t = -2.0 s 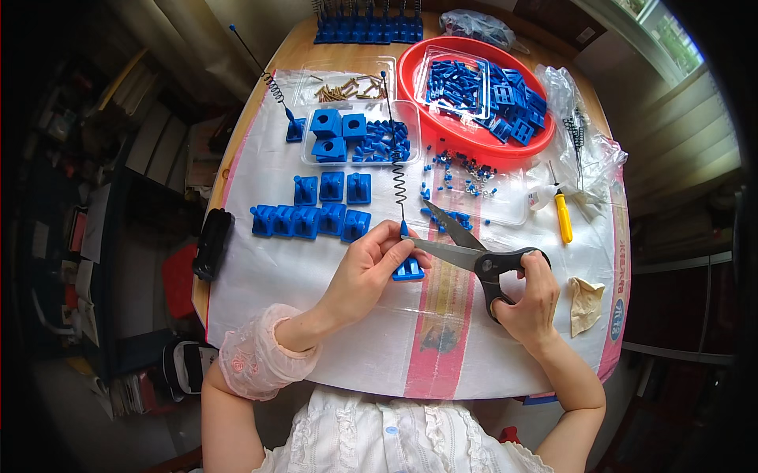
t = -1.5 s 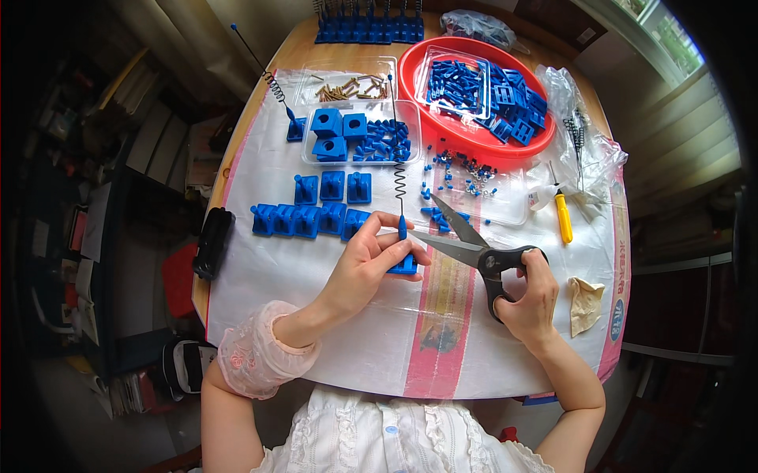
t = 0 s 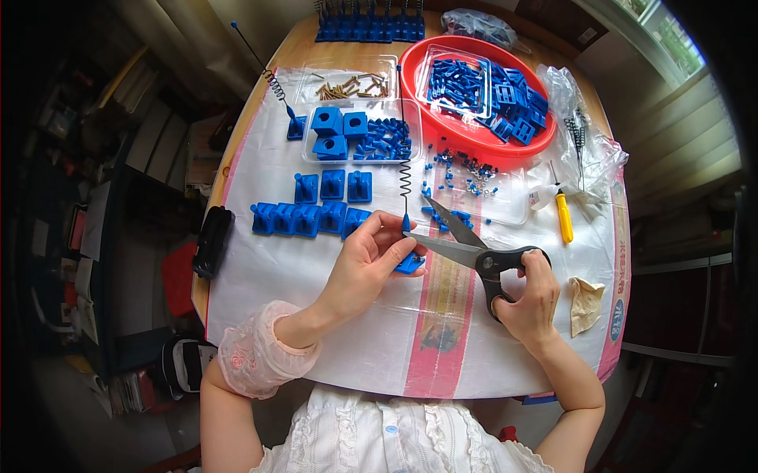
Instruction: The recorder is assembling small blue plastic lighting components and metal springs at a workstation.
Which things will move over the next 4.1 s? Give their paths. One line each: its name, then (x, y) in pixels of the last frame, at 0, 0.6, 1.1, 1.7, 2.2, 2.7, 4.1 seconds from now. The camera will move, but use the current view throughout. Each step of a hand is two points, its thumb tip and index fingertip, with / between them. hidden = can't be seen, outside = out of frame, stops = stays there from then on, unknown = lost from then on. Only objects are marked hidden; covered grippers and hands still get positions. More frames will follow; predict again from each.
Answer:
black-handled scissors: (487, 261) (495, 254) (498, 254) (516, 245) (513, 245) (487, 258) (485, 260)
left hand: (412, 240)/(414, 227) (410, 234)/(407, 229) (390, 216)/(405, 236) (406, 229)/(404, 238) (393, 223)/(407, 227) (407, 235)/(418, 219) (407, 237)/(419, 226)
right hand: (503, 289)/(521, 265) (508, 285)/(525, 264) (509, 285)/(526, 264) (524, 279)/(544, 259) (520, 280)/(539, 258) (505, 286)/(522, 266) (503, 290)/(520, 265)

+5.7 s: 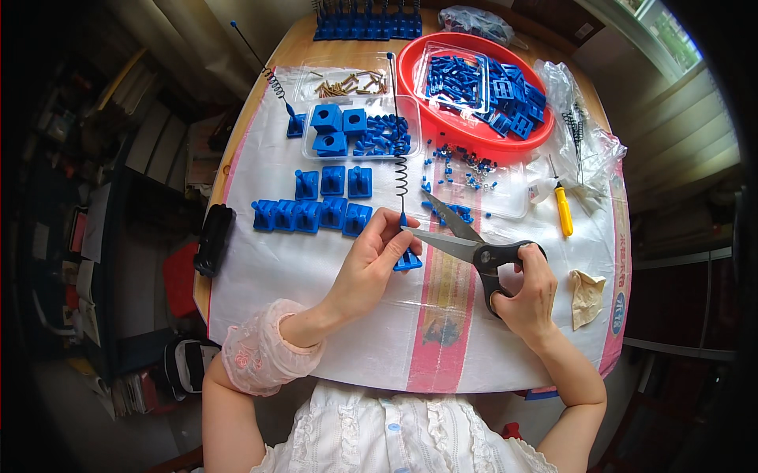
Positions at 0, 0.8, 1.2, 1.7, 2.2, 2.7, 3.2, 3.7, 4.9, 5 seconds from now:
black-handled scissors: (484, 257) hidden hidden (484, 258) (487, 255) (573, 227) (657, 227) (628, 231) (619, 233) (619, 233)
spring antenna on blue base: (403, 209) (405, 209) (407, 210) (398, 207) (406, 211) (403, 211) (423, 208) (425, 213) (447, 216) (447, 215)
left hand: (407, 233)/(414, 227) (411, 233)/(415, 221) (413, 236)/(416, 227) (411, 232)/(414, 224) (414, 237)/(420, 230) (401, 221)/(426, 234) (406, 221)/(434, 226) (409, 227)/(426, 231) (427, 247)/(430, 233) (427, 247)/(431, 233)

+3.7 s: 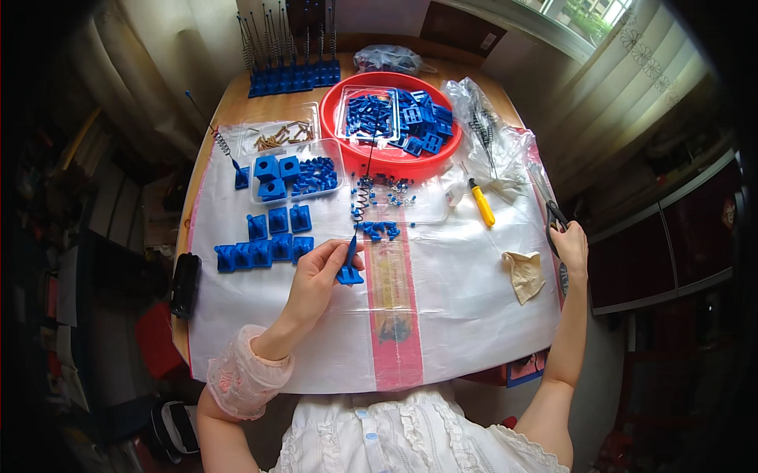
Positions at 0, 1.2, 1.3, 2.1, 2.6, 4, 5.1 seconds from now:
black-handled scissors: (551, 207) (527, 205) stops
spring antenna on blue base: (355, 232) (373, 230) (373, 229) (347, 226) (171, 175) (217, 162) (217, 162)
blue plastic base: (303, 248) (303, 248) (303, 248) (303, 248) (303, 248) (303, 248) (357, 259)
left hand: (345, 246)/(360, 248) (362, 259)/(363, 248) (362, 259)/(364, 248) (348, 251)/(344, 237) (185, 184)/(184, 181) (247, 217)/(241, 225) (352, 261)/(357, 247)
right hand: (553, 227)/(564, 232) (382, 236)/(376, 231) (379, 235)/(372, 230) (348, 239)/(351, 230) (439, 260)/(435, 239) (446, 276)/(443, 270) (450, 267)/(449, 261)

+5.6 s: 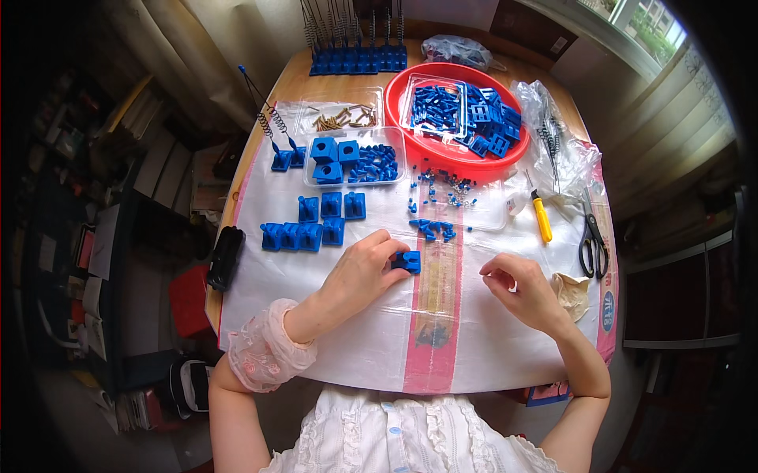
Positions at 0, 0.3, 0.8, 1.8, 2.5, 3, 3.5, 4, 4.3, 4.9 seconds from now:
black coiled spring wire: hidden hidden hidden hidden hidden hidden (553, 151) (563, 143) (497, 211) (407, 255)
left hand: (405, 274)/(406, 253) (407, 276)/(403, 256) (402, 291)/(401, 255) (404, 275)/(404, 255) (402, 279)/(406, 250) (405, 263)/(403, 230) (399, 251)/(402, 234) (394, 243)/(397, 230) (412, 278)/(422, 255) (413, 261)/(413, 252)
right hand: (491, 281)/(490, 275) (481, 282)/(480, 277) (478, 287)/(475, 280) (482, 294)/(477, 286) (525, 258)/(526, 253) (577, 194)/(578, 193) (560, 173)/(564, 170) (574, 170)/(574, 175) (528, 253)/(525, 253) (514, 237)/(529, 225)

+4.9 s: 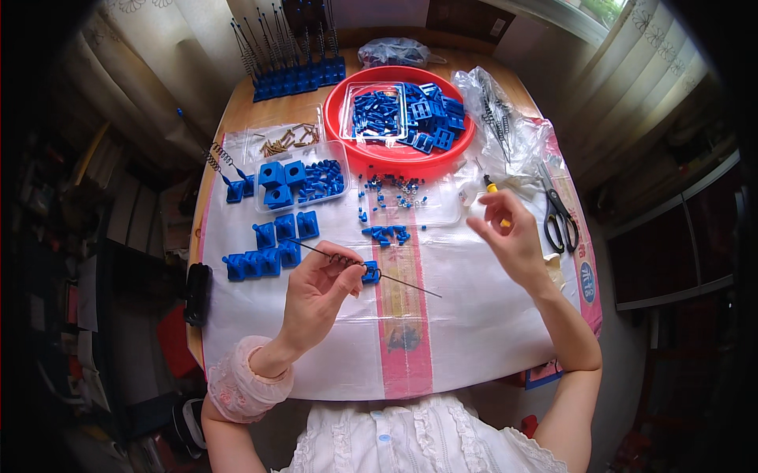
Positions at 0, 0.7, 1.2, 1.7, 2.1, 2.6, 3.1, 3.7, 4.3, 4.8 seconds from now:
blue plastic base: (368, 273) (368, 273) (368, 273) (361, 272) (346, 267) stops
black coiled spring wire: (355, 265) (325, 244) (335, 258) (345, 253) (331, 246) (302, 248) (301, 238) (306, 239) stops
small white glue bottle: (468, 194) (498, 184) (517, 228) (507, 233) (505, 235) (499, 234) (498, 236) (502, 232) (508, 235) (513, 245)
left hand: (361, 270)/(361, 261) (324, 242)/(325, 241) (331, 253)/(332, 254) (342, 248)/(344, 248) (327, 240)/(329, 242) (301, 241)/(302, 242) (295, 231)/(299, 229) (296, 235)/(303, 233) stops
right hand: (467, 227)/(482, 212) (486, 188)/(498, 184) (511, 232)/(513, 225) (501, 239)/(504, 229) (497, 243)/(499, 231) (493, 246)/(492, 230) (490, 250)/(493, 232) (496, 243)/(495, 223) (499, 251)/(502, 226) (501, 258)/(507, 235)

